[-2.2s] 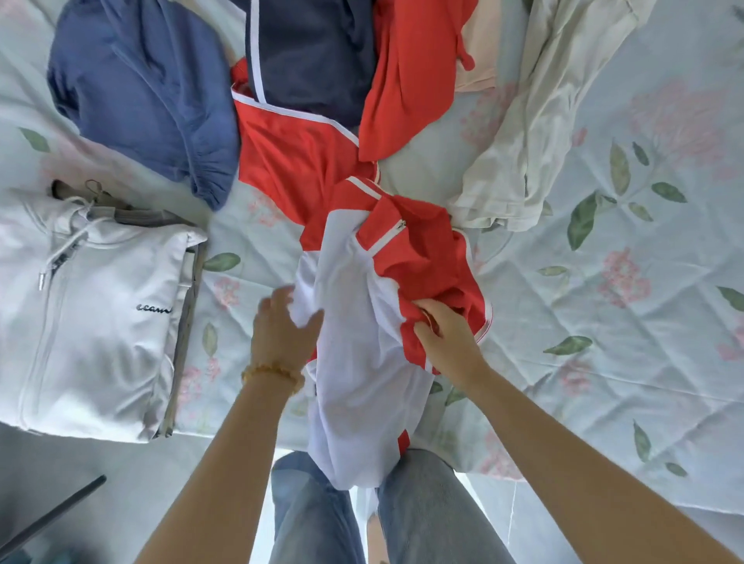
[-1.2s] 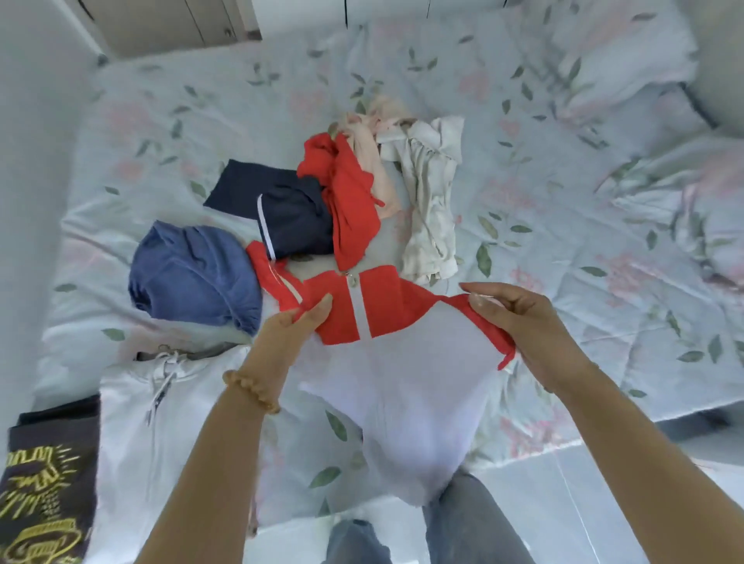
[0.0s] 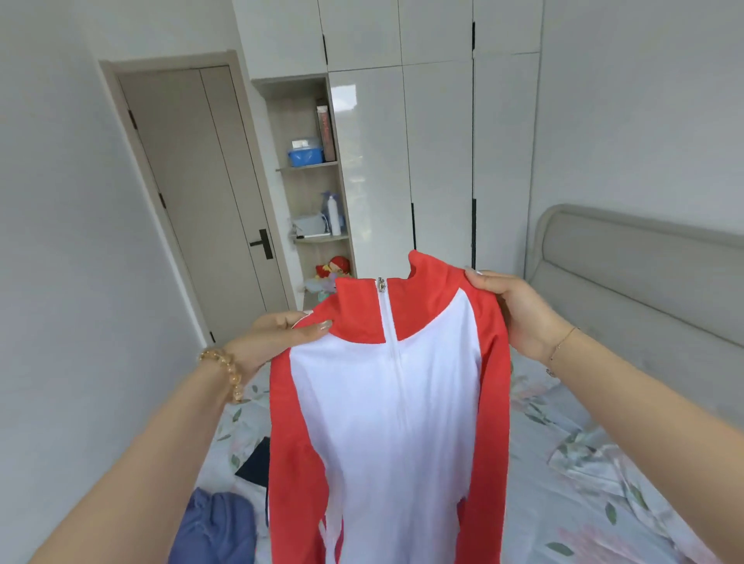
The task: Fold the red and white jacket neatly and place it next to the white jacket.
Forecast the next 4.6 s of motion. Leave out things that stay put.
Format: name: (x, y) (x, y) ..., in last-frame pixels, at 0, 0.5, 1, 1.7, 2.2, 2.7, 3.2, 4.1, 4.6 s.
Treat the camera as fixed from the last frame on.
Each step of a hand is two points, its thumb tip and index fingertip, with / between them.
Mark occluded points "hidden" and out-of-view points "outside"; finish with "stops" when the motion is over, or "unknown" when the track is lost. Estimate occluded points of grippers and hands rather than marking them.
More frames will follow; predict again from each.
red and white jacket: (395, 419) (452, 420) (486, 420) (582, 419) outside outside outside outside outside
left hand: (334, 331)/(330, 336) (343, 323)/(350, 323) (398, 303)/(394, 310) (450, 352)/(450, 351) outside outside outside outside outside
right hand: (463, 275)/(445, 286) (497, 286)/(496, 309) (559, 295)/(563, 306) (595, 387)/(633, 412) outside outside outside outside outside

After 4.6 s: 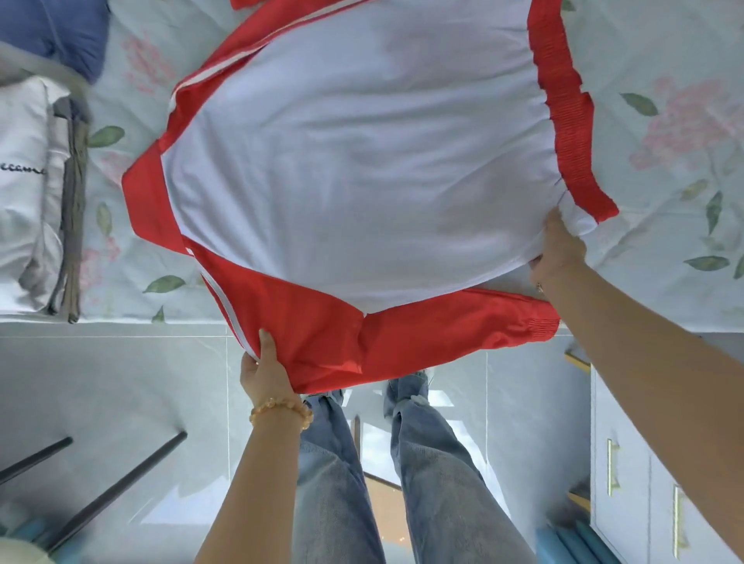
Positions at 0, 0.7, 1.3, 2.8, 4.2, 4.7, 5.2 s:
red and white jacket: (372, 180) (371, 145) (364, 146) (358, 109) (364, 147) (361, 191) (375, 171)
left hand: (262, 327)/(274, 338) (220, 281)/(233, 278) (232, 223)/(254, 224) (325, 232)/(324, 231) unknown
right hand: (547, 205)/(540, 219) (600, 145)/(594, 157) (492, 173)/(489, 157) (513, 143)/(508, 99) (542, 197)/(538, 199) (525, 288)/(529, 289) (488, 277)/(502, 267)

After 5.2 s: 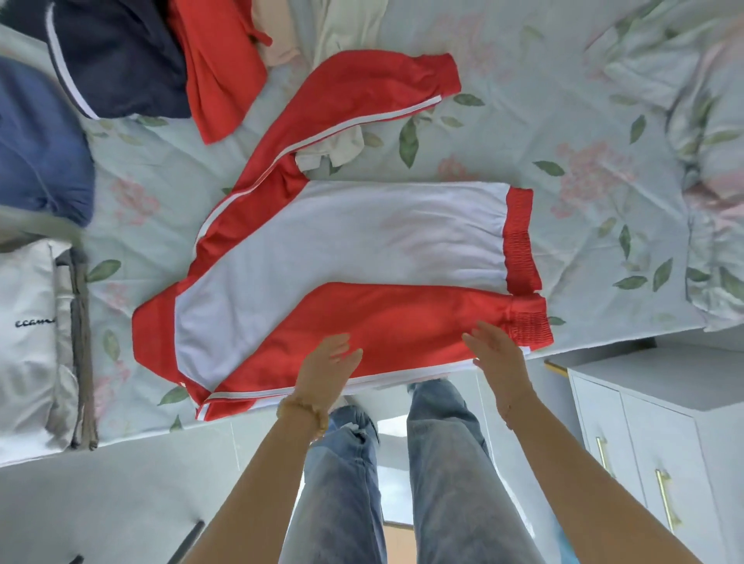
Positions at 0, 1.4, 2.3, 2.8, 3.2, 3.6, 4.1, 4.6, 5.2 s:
red and white jacket: (355, 267) (361, 264) (354, 282) (313, 287) (328, 299) (330, 305) (334, 308) (342, 309) (347, 319)
left hand: (359, 351)/(353, 339) (393, 304)/(401, 299) (338, 260)/(339, 245) (207, 278)/(201, 265) (175, 279)/(184, 275) (200, 286)/(200, 282) (300, 355)/(301, 318) (282, 357)/(287, 307) (301, 295)/(300, 298)
right hand: (463, 337)/(473, 323) (529, 298)/(517, 288) (417, 252)/(414, 239) (303, 197)/(308, 201) (332, 355)/(320, 342) (343, 285)/(347, 285) (350, 216)/(347, 216) (466, 269)/(477, 272) (480, 286)/(505, 260)

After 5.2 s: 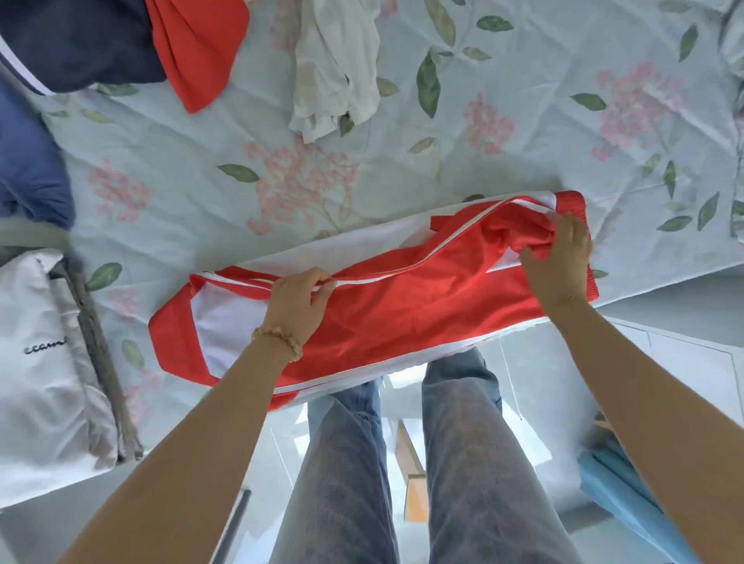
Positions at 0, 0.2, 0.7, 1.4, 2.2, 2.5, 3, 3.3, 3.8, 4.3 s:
red and white jacket: (384, 302) (385, 295) (391, 297) (400, 294) (383, 294) (383, 298) (386, 298) (382, 296) (385, 293) (303, 316)
left hand: (331, 282)/(329, 285) (310, 280)/(310, 288) (298, 292)/(296, 294) (252, 252)/(235, 266) (226, 260)/(210, 257) (205, 257)/(203, 260) (507, 287)/(503, 264) (568, 318)/(557, 263) (560, 277)/(548, 259) (318, 374)/(303, 360)
right hand: (524, 250)/(550, 218) (532, 219)/(570, 208) (497, 235)/(502, 213) (541, 217)/(535, 194) (454, 267)/(462, 217) (448, 273)/(459, 214) (552, 204)/(554, 177) (540, 224)/(545, 196) (549, 201)/(536, 175) (297, 241)/(305, 264)

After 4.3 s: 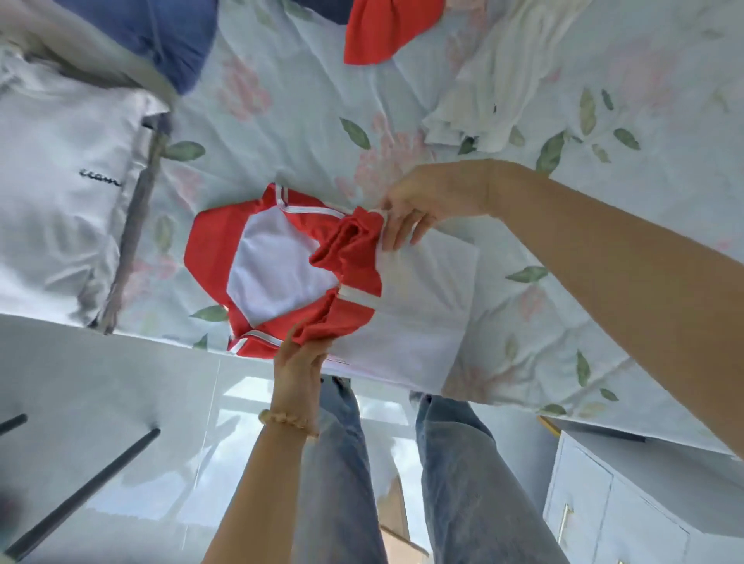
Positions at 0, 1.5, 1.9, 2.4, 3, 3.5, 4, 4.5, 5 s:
red and white jacket: (343, 285) (347, 267) (388, 258) (400, 258) (142, 198) outside (45, 174) (32, 170) (38, 174)
left hand: (332, 343)/(328, 323) (279, 275)/(292, 266) (315, 237)/(300, 207) (373, 202)/(385, 190) outside/(48, 61) outside outside outside outside
right hand: (390, 213)/(382, 238) (304, 272)/(318, 262) (435, 246)/(423, 250) (465, 252)/(437, 246) (219, 148)/(215, 155) outside (105, 99)/(115, 124) outside/(61, 227) (31, 253)/(106, 233)

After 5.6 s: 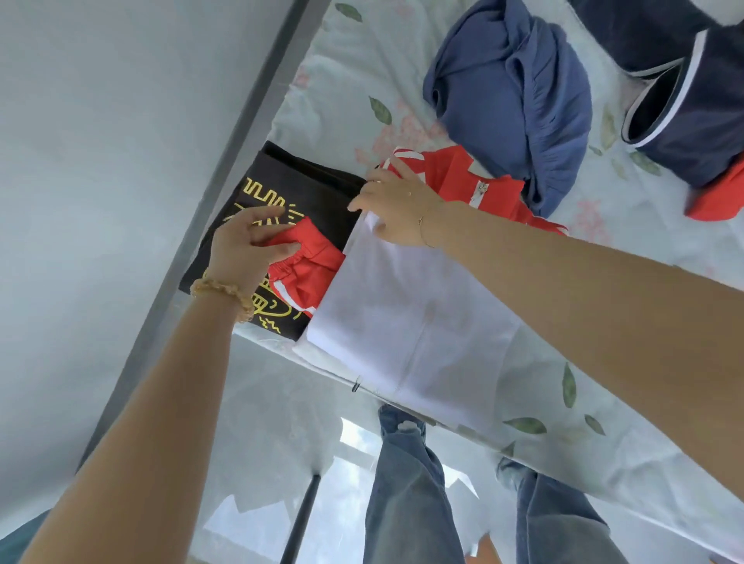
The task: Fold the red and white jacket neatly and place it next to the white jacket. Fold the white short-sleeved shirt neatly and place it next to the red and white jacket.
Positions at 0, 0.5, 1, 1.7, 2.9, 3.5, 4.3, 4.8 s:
red and white jacket: (424, 297) (424, 290) (427, 286) (436, 284) (416, 278) (413, 284) stops
left hand: (298, 248)/(283, 211) (399, 187)/(390, 166) (375, 195)/(374, 232) (357, 273)/(343, 281) (452, 288)/(452, 244) (441, 321)/(431, 271) outside (728, 330)/(735, 299)
right hand: (379, 219)/(354, 206) (439, 197)/(432, 201) (435, 211)/(442, 173) (506, 308)/(541, 292) (515, 268)/(534, 262) (465, 303)/(479, 260) outside outside

